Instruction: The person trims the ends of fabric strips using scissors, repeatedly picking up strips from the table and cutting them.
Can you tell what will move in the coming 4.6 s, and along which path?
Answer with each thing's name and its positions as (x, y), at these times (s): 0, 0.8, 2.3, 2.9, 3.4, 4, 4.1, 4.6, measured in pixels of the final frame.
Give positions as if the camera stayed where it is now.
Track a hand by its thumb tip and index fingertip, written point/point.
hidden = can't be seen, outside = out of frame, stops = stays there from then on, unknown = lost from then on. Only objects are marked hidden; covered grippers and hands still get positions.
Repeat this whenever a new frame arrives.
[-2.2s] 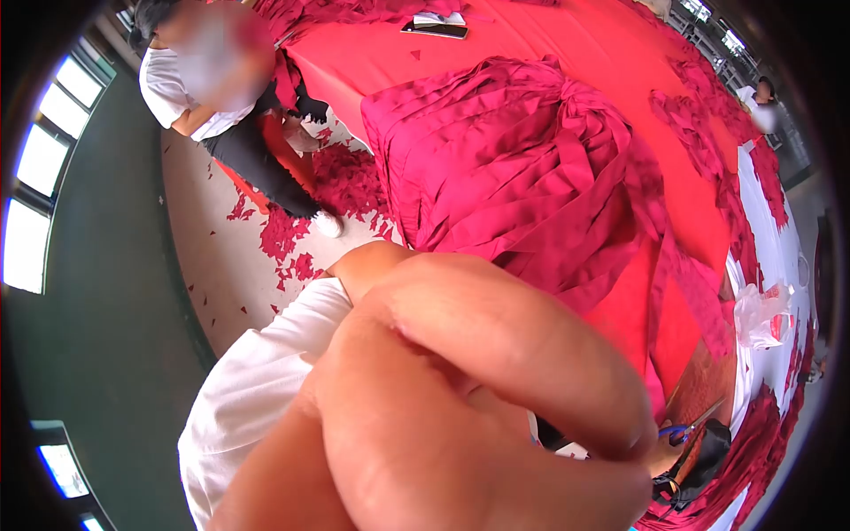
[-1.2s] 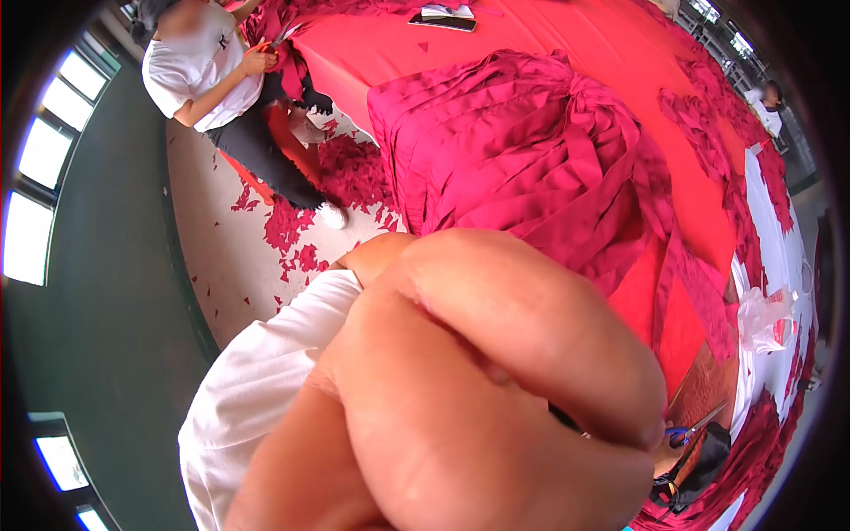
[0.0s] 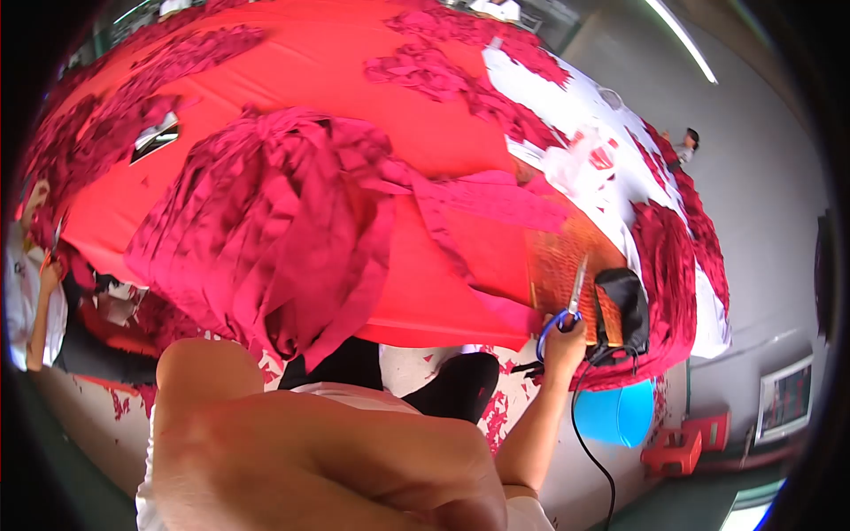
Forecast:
left hand: outside (702, 474)/(743, 422) (479, 388)/(577, 353) (510, 398)/(563, 351) (513, 414)/(555, 351) (647, 248)/(651, 353) (647, 265)/(640, 384) (698, 388)/(734, 362)

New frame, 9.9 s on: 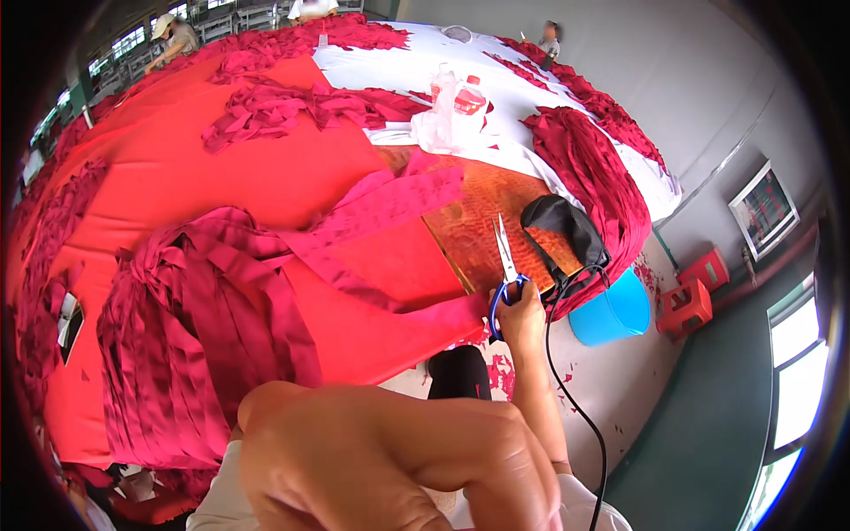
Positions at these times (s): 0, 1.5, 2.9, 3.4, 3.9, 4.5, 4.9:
left hand: outside outside outside outside outside/(474, 518) outside outside

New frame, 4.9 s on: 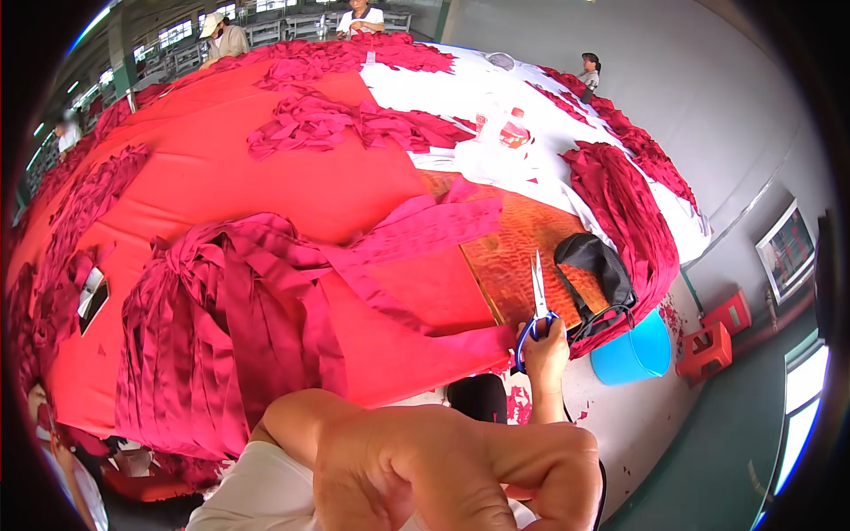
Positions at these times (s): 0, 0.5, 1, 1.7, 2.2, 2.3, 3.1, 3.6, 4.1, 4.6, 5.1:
left hand: outside outside outside outside outside (306, 494)/(403, 501) outside outside unknown

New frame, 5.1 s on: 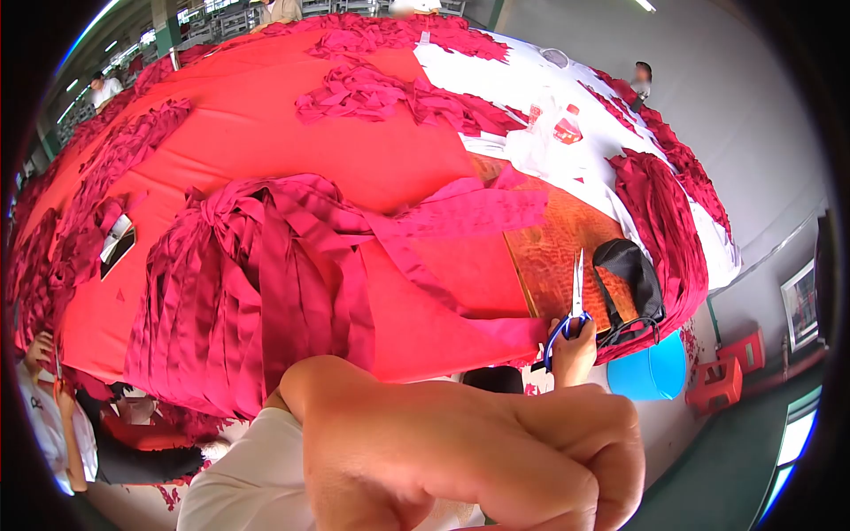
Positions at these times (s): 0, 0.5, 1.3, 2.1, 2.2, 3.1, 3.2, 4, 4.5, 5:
left hand: outside (318, 512)/(414, 472) outside/(616, 387) (585, 477)/(671, 515) (571, 495)/(631, 498) (370, 360)/(343, 329) (375, 382)/(353, 347) (533, 323)/(529, 291) (403, 413)/(422, 376) (516, 346)/(513, 312)

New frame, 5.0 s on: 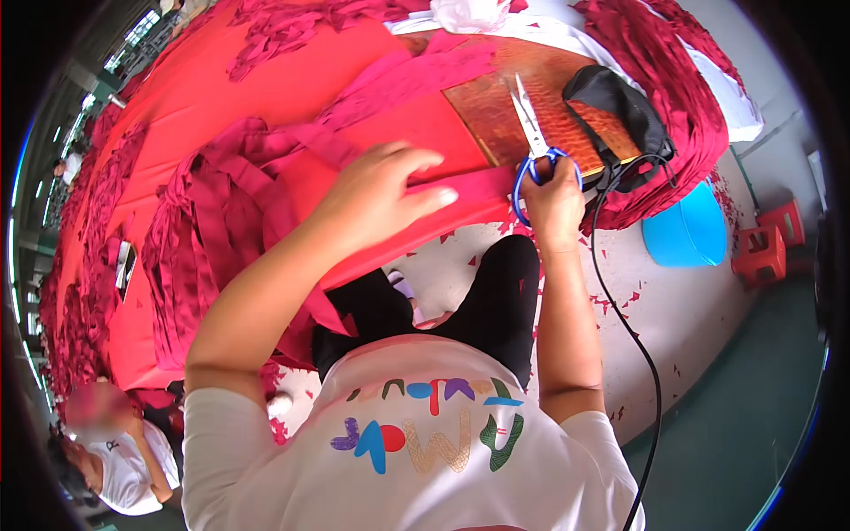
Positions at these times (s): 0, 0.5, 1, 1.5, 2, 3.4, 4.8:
blue-handled scissors: (538, 146) (583, 181) (562, 165) (543, 145) (563, 153) (530, 252) (519, 225)
crimson fabric strip: (340, 151) (354, 157) (369, 164) stops
left hand: (443, 197)/(432, 161) (503, 185)/(493, 179) (510, 186)/(509, 181) (504, 181)/(503, 183) (507, 188)/(500, 190) (515, 175)/(515, 179) (515, 174)/(513, 175)
right hand: (525, 169)/(545, 173) (550, 180)/(560, 188) (523, 177)/(540, 181) (520, 170)/(545, 173) (533, 164)/(548, 170) (505, 281)/(503, 268) (501, 251)/(499, 253)

